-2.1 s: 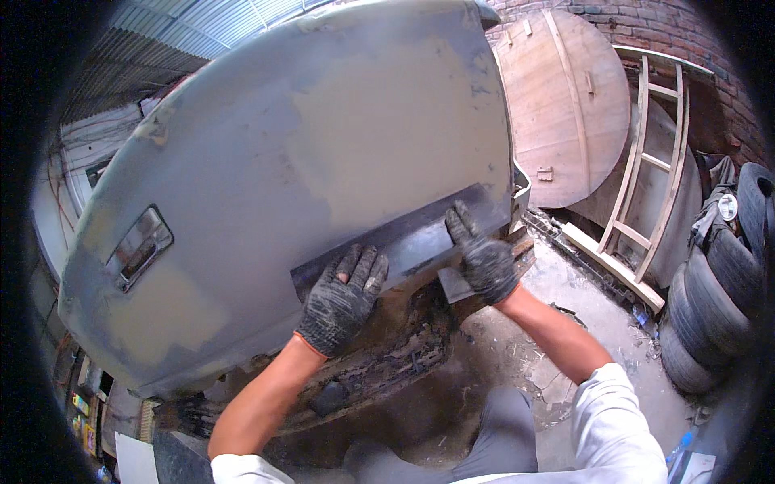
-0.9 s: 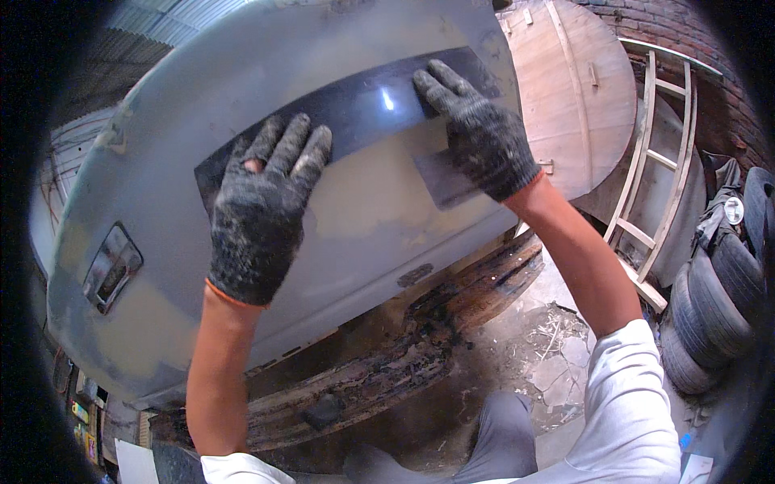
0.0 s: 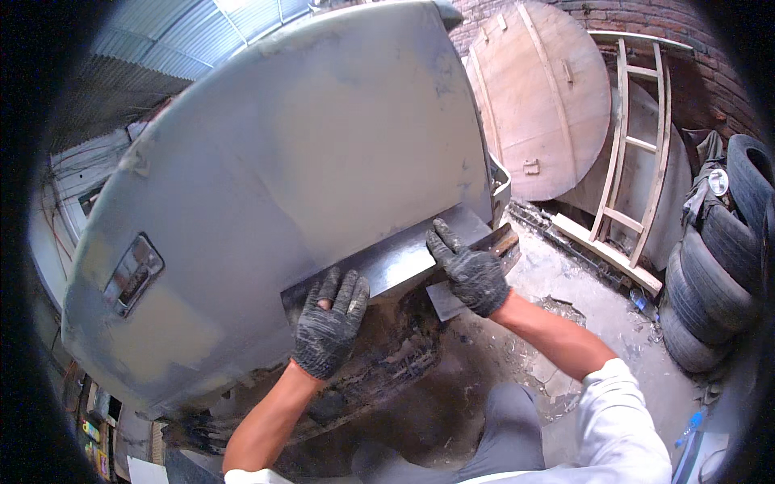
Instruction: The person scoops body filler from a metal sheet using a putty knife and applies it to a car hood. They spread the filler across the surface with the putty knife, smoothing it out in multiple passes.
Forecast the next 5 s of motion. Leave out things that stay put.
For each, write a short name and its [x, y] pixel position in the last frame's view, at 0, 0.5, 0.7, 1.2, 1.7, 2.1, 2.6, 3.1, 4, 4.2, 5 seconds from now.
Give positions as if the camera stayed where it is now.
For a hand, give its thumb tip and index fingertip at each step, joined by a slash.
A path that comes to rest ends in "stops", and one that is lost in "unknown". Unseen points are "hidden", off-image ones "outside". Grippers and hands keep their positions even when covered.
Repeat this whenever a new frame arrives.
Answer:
long flexible metal sheet: [387, 264] [337, 74] [332, 96] [371, 221] [384, 269] [353, 134] [320, 96] [362, 172] [323, 85] [331, 117] [377, 265]
small metal putty knife: [451, 299] [412, 117] [411, 138] [435, 258] [436, 305] [436, 187] [408, 140] [447, 213] [403, 130] [416, 165] [432, 302]
left hand: [348, 310]/[362, 277] [255, 132]/[294, 90] [266, 144]/[301, 106] [343, 274]/[355, 239] [359, 315]/[373, 284] [278, 212]/[312, 168] [265, 154]/[298, 110] [306, 230]/[335, 182] [252, 144]/[287, 101] [269, 181]/[306, 135] [352, 313]/[364, 282]
right hand: [455, 261]/[427, 227] [401, 73]/[378, 50] [402, 95]/[381, 67] [448, 223]/[419, 187] [442, 280]/[429, 242] [417, 157]/[405, 107] [387, 111]/[374, 64] [443, 160]/[407, 126] [395, 84]/[378, 53] [401, 118]/[387, 85] [444, 275]/[424, 240]

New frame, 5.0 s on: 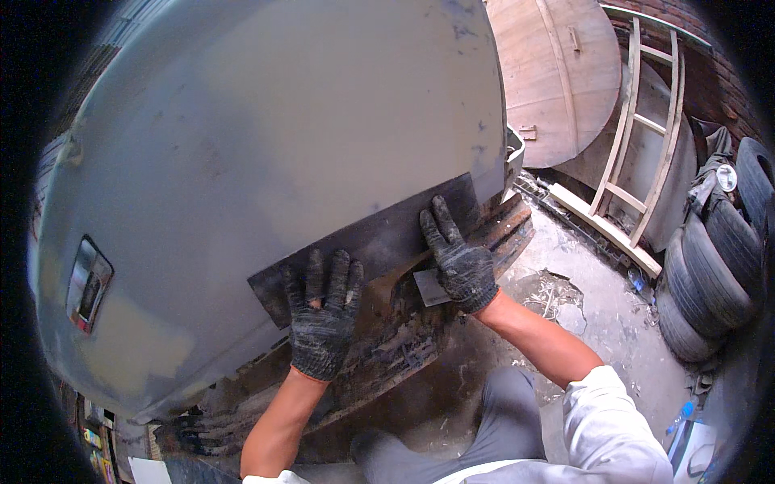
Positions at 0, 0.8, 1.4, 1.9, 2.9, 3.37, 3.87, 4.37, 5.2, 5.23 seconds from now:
long flexible metal sheet: [369, 244] [354, 354] [268, 436] [259, 449] [276, 365] [278, 346] [336, 34] [326, 5] [314, 30] [314, 37]
small metal putty knife: [435, 287] [581, 320] outside [402, 10] [435, 250] [397, 361] [616, 114] [426, 52] [429, 87] [431, 93]
left hand: [341, 303]/[354, 266] [340, 443]/[328, 417] [324, 449]/[315, 439] [330, 462]/[319, 447] [359, 420]/[351, 414] [362, 404]/[349, 388] [186, 155]/[214, 93] [249, 55]/[258, 29] [217, 111]/[262, 50] [220, 118]/[265, 57]
right hand: [448, 254]/[425, 214] [587, 306]/[589, 301] [487, 8]/outside [435, 26]/[409, 5] [448, 286]/[438, 262] [436, 382]/[405, 364] [637, 92]/[607, 20] [421, 0]/outside [421, 30]/[393, 2] [429, 35]/[392, 9]

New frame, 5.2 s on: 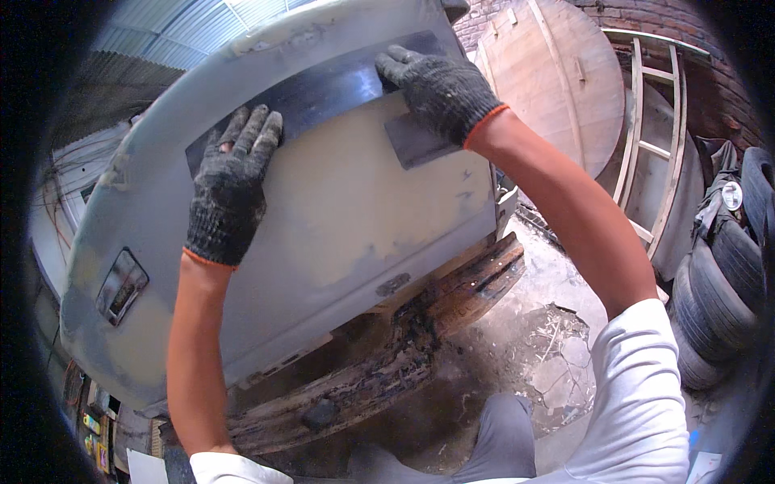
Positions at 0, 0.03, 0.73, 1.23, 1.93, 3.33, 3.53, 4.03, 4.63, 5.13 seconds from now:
long flexible metal sheet: [315, 94] [316, 100] [369, 236] [316, 99] [379, 258] [252, 455] [252, 458] [200, 479] outside hidden
small metal putty knife: [418, 139] [420, 144] [463, 274] [414, 140] [440, 291] [446, 429] [397, 413] [323, 442] [88, 429] hidden
left hand: [240, 163]/[273, 114] [243, 168]/[276, 120] [306, 292]/[332, 253] [242, 163]/[271, 120] [340, 316]/[351, 284] [311, 472]/[294, 465] [300, 468]/[284, 461] outside/[250, 482] unknown
right hand: [408, 87]/[383, 62] [416, 91]/[384, 68] [452, 216]/[437, 193] [408, 85]/[379, 66] [456, 262]/[433, 225] [446, 421]/[443, 412] [401, 414]/[399, 397] [319, 435]/[330, 428] unknown

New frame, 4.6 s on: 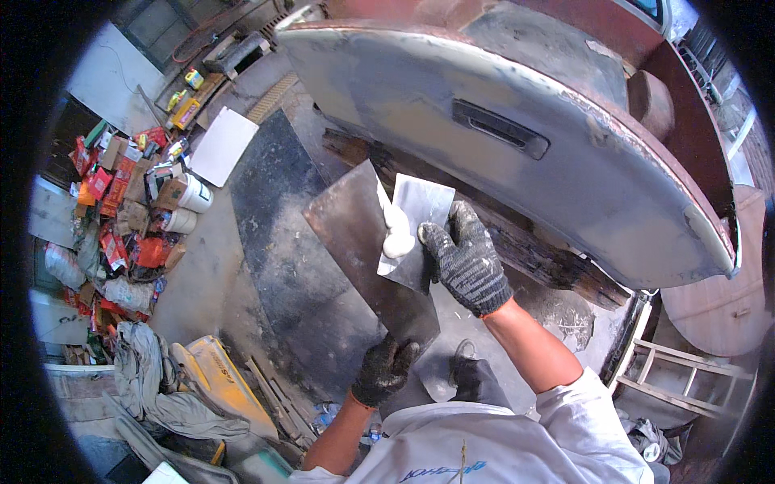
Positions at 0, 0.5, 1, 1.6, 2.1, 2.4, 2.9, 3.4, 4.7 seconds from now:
long flexible metal sheet: [369, 260] [298, 296] [277, 260] [259, 173] [257, 198] [291, 215] [353, 216] stops
small metal putty knife: [415, 230] [333, 193] [393, 236] [336, 141] [316, 166] [393, 163] [374, 101] [381, 122] [392, 116]
left hand: [413, 348]/[409, 335] [288, 350]/[285, 341] [244, 268]/[247, 268] [234, 185]/[233, 208] [248, 201]/[247, 215] [271, 212]/[272, 225] [330, 212]/[333, 223] stops
right hand: [423, 226]/[434, 218] [341, 193]/[345, 186] [396, 236]/[408, 228] [338, 140]/[345, 138] [313, 173]/[324, 163] [386, 167]/[405, 166] [380, 116]/[373, 101] [387, 134]/[378, 118] [393, 128]/[385, 113]

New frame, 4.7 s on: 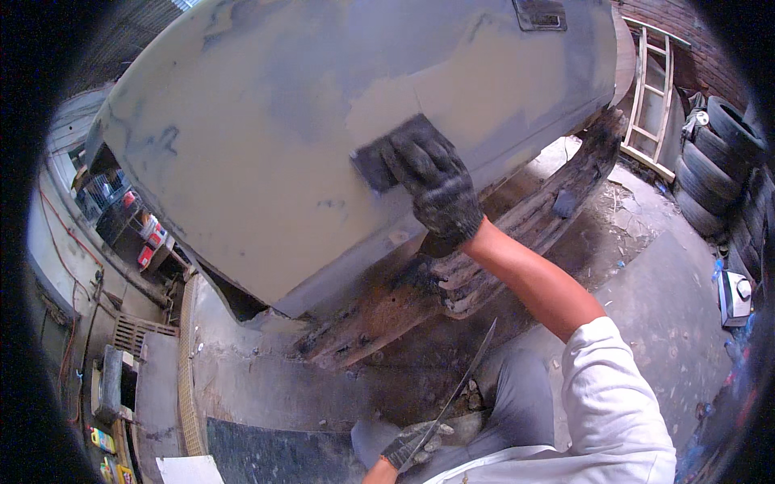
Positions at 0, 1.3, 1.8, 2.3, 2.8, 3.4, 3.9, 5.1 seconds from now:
long flexible metal sheet: [458, 393] [445, 362] [443, 351] [411, 252] [359, 81] [372, 172] [350, 98] [360, 114]
small metal putty knife: [394, 155] [449, 179] [461, 293] [587, 239] [449, 127] [453, 205] [440, 143] [440, 154]
left hand: [434, 428]/[450, 431] [411, 415]/[447, 406] [409, 395]/[462, 378] [355, 336]/[331, 305] [278, 160]/[321, 105] [348, 231]/[369, 188] [292, 178]/[323, 124] [309, 191]/[339, 152]
right hand: [404, 183]/[385, 155] [474, 202]/[452, 174] [474, 326]/[456, 300] [590, 189]/[583, 133] [430, 96]/[415, 48] [463, 172]/[435, 133] [440, 108]/[413, 59] [446, 118]/[410, 71]

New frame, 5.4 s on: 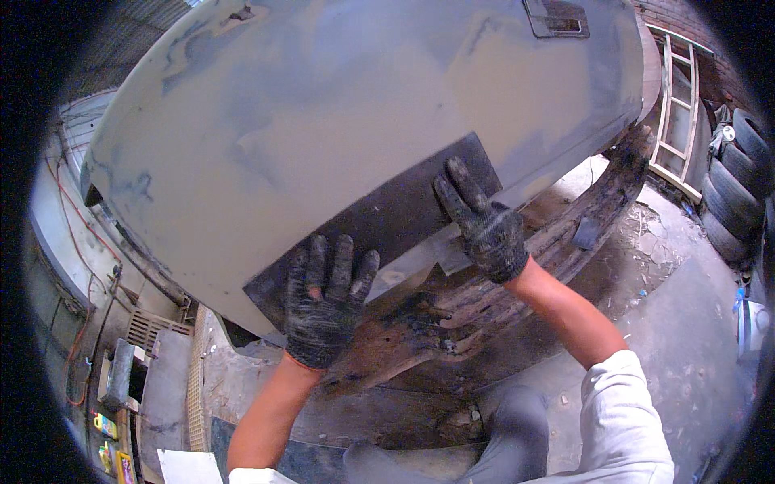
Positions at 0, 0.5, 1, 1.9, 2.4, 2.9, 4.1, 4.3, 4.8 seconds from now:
long flexible metal sheet: [378, 227] [348, 198] [332, 192] [326, 231] [370, 244] [315, 125] [301, 89] [331, 143] [386, 252]
small metal putty knife: [454, 253] [457, 236] [438, 241] [419, 276] [467, 276] [428, 176] [421, 139] [442, 197] [463, 274]
left hand: [348, 289]/[369, 256] [307, 276]/[334, 227] [293, 264]/[318, 221] [297, 297]/[314, 255] [349, 316]/[367, 272] [262, 215]/[290, 166] [232, 178]/[273, 129] [284, 235]/[308, 191] [363, 311]/[381, 279]
right hand: [472, 220]/[438, 182] [460, 182]/[426, 137] [438, 200]/[398, 140] [427, 241]/[408, 185] [480, 233]/[454, 195] [438, 113]/[391, 70] [409, 71]/[368, 31] [440, 138]/[399, 87] [471, 242]/[447, 203]

